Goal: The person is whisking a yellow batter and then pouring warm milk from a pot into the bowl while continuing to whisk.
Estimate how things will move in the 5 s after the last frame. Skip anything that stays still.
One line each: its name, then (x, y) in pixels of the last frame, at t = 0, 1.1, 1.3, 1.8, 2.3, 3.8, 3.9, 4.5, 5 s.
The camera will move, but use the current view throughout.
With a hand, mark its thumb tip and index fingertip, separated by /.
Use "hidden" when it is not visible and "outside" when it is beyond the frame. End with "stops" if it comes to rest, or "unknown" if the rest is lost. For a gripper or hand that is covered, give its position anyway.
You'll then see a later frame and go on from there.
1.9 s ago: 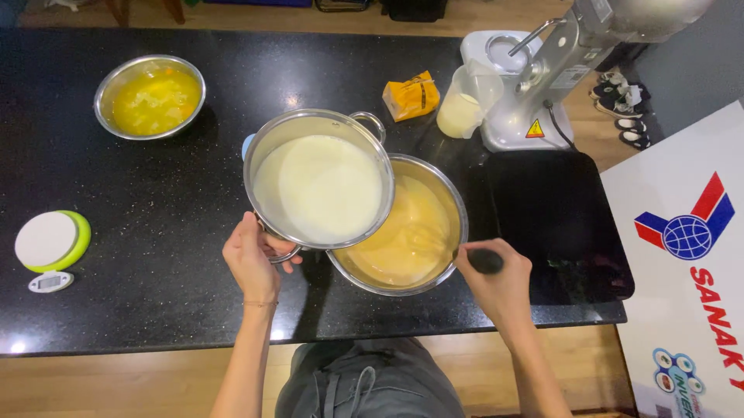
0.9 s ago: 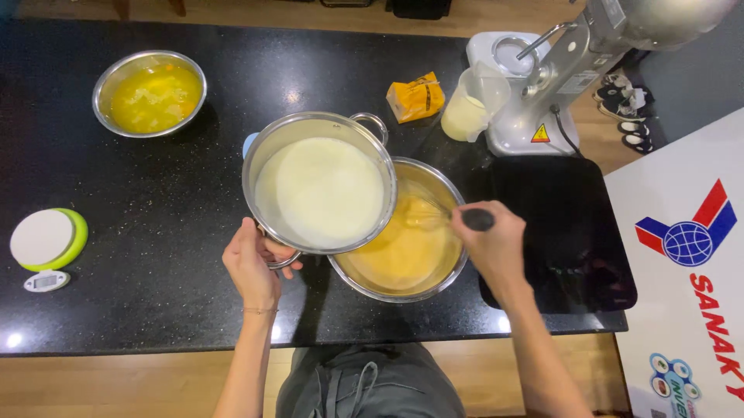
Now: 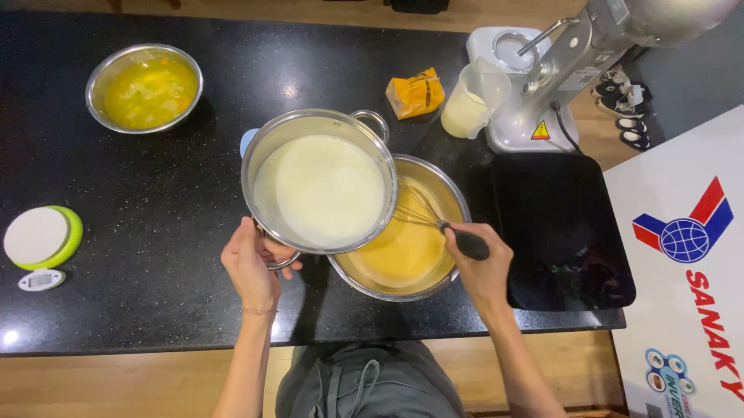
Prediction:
steel pot with two handles: (319, 182) (318, 183) (314, 182) (329, 187) (335, 189) (329, 187) (326, 187) (302, 175) (311, 176)
wire whisk with black handle: (444, 228) (462, 206) (462, 237) (442, 243) (444, 253) (431, 270) (422, 258) (398, 268) (452, 207)
left hand: (243, 222)/(275, 233) (246, 228)/(278, 232) (243, 229)/(275, 234) (263, 234)/(289, 247) (272, 234)/(295, 253) (263, 234)/(288, 244) (256, 233)/(284, 239) (227, 220)/(262, 231) (235, 214)/(269, 229)
right hand: (448, 231)/(455, 223) (464, 189)/(472, 194) (470, 213)/(478, 229) (448, 248)/(453, 243) (446, 258)/(452, 251) (440, 277)/(444, 269) (430, 270)/(436, 260) (407, 270)/(412, 266) (452, 191)/(459, 200)

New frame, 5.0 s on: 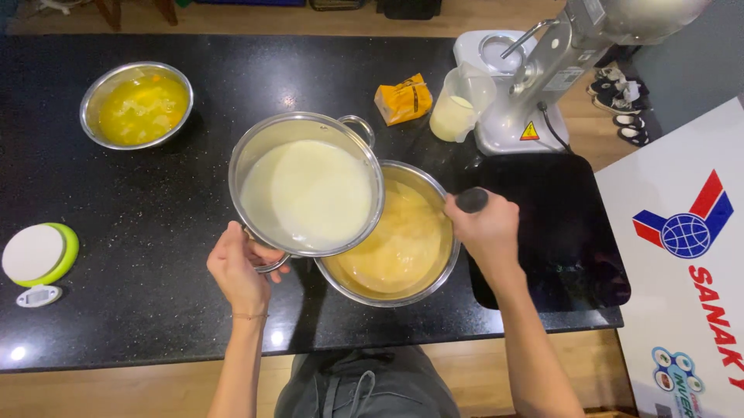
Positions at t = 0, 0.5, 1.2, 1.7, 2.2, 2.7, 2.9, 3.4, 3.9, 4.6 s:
steel pot with two handles: (306, 185) (323, 190) (325, 192) (326, 194) (326, 197) (333, 198) (334, 199) (336, 197) (322, 185) (310, 176)
wire whisk with black handle: (445, 211) (410, 250) (428, 257) (415, 253) (417, 271) (435, 301) (421, 300) (411, 297) (433, 286) (429, 294)
left hand: (231, 225)/(265, 238) (255, 225)/(276, 245) (259, 227)/(278, 248) (261, 229)/(281, 251) (260, 226)/(279, 248) (276, 211)/(288, 232) (280, 208)/(290, 229) (284, 206)/(292, 227) (270, 210)/(281, 229) (270, 210)/(274, 226)
right hand: (445, 196)/(453, 204) (416, 264)/(418, 255) (424, 270)/(434, 256) (419, 265)/(422, 256) (417, 285)/(421, 274) (436, 299)/(446, 294) (424, 300)/(432, 299) (411, 297)/(419, 293) (432, 286)/(444, 283) (431, 290)/(439, 285)

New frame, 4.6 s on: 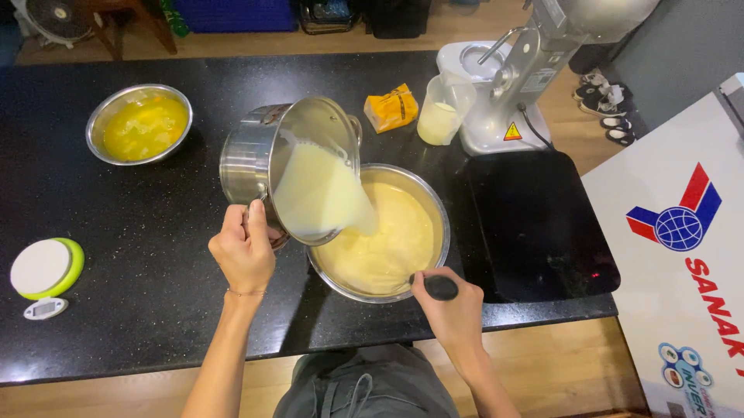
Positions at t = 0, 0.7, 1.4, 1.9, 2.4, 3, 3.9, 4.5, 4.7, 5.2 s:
steel pot with two handles: (294, 170) (270, 157) (267, 148) (283, 145) (296, 164) (307, 173) (309, 173) (307, 168) (305, 164) (314, 156)
wire whisk with black handle: (414, 279) (420, 230) (400, 195) (384, 264) (438, 260) (429, 249) (433, 263) (413, 258) (409, 261) (406, 226)
left hand: (258, 202)/(262, 219) (210, 178)/(232, 205) (210, 163)/(229, 194) (226, 162)/(242, 194) (249, 188)/(262, 210) (270, 200)/(271, 217) (279, 203)/(275, 214) (266, 190)/(266, 198) (294, 191)/(268, 203) (308, 212)/(292, 213)
right hand: (415, 274)/(423, 269) (425, 218)/(439, 223) (397, 191)/(403, 192) (394, 262)/(394, 265) (439, 248)/(446, 248) (427, 250)/(436, 245) (441, 253)/(447, 254) (413, 244)/(421, 247) (412, 246)/(420, 255) (403, 237)/(410, 226)

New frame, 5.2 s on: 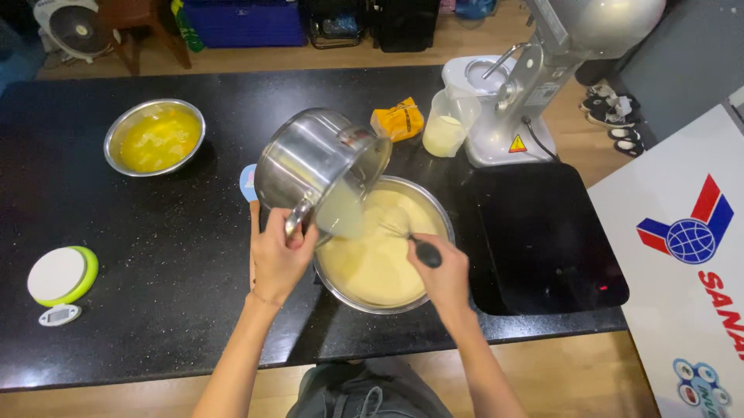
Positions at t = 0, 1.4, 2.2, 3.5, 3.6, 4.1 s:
steel pot with two handles: (320, 170) (386, 103) (559, 193) stops
wire whisk with black handle: (410, 237) (381, 278) (434, 282) (335, 211) (342, 189) (407, 266)
large steel mixing bowl of batter: (384, 245) (384, 245) (384, 245) (384, 245) (384, 245) (369, 240)
left hand: (314, 223)/(299, 224) (281, 57)/(298, 96) (486, 166)/(496, 181) (317, 263)/(328, 265) (319, 264)/(327, 267) (319, 269)/(326, 275)
right hand: (407, 247)/(414, 236) (379, 289)/(386, 276) (426, 286)/(429, 283) (330, 211)/(337, 207) (338, 182)/(352, 179) (413, 256)/(418, 265)

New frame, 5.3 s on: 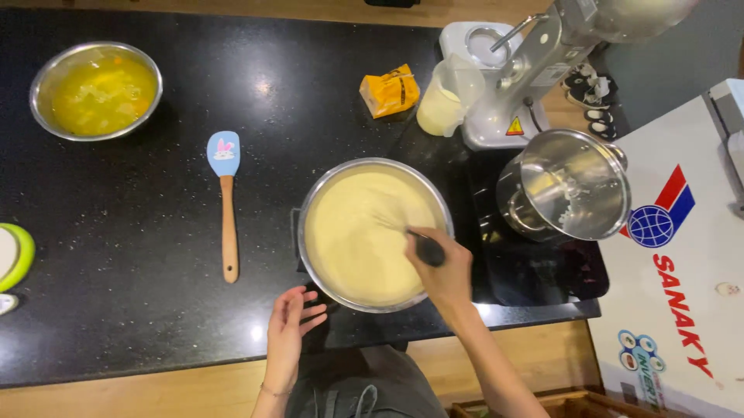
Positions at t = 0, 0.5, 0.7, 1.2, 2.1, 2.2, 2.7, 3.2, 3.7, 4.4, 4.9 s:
wire whisk with black handle: (408, 232) (384, 278) (355, 261) (322, 219) (446, 273) (465, 283) (486, 302) (658, 221) (587, 186) (608, 174) (608, 174)
blue spatula with wooden handle: (228, 203) (228, 203) (228, 203) (228, 203) (228, 203) (228, 203) (228, 203) (228, 203) (228, 203) (251, 172) (464, 205)
left hand: (295, 296)/(304, 289) (243, 285)/(257, 282) (235, 283)/(251, 282) (226, 286)/(242, 282) (271, 274)/(287, 276) (260, 272)/(275, 273) (247, 270)/(259, 266) (440, 278)/(432, 266) (495, 204)/(485, 214) (266, 236)/(264, 236) (299, 217)/(307, 227)
right hand: (408, 242)/(413, 231) (389, 286)/(397, 278) (366, 273)/(376, 262) (325, 216)/(335, 212) (507, 293)/(494, 288) (531, 307)/(517, 299) (547, 322)/(524, 317) (730, 232)/(702, 232) (641, 169)/(634, 190) (300, 229)/(311, 202) (457, 207)/(452, 218)

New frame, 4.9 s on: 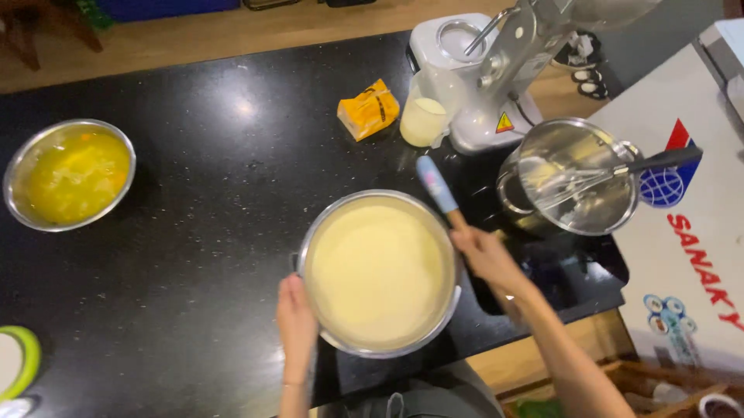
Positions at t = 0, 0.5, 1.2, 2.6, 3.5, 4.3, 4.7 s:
large steel mixing bowl of batter: (379, 273) (362, 285) (482, 183) (511, 168) (513, 153) (514, 146) (525, 147)
blue spatula with wooden handle: (463, 232) (462, 209) (526, 69) (508, 71) (507, 64) (503, 62) (509, 64)
left hand: (295, 280)/(304, 286) (247, 299)/(249, 299) (424, 251)/(415, 239) (539, 229)/(514, 217) (566, 205)/(541, 196) (586, 168)/(575, 200) (607, 173)/(598, 207)
right hand: (456, 236)/(452, 246) (455, 217)/(461, 224) (528, 85)/(520, 95) (515, 85)/(508, 92) (512, 80)/(509, 85) (507, 82)/(507, 88) (514, 85)/(507, 86)

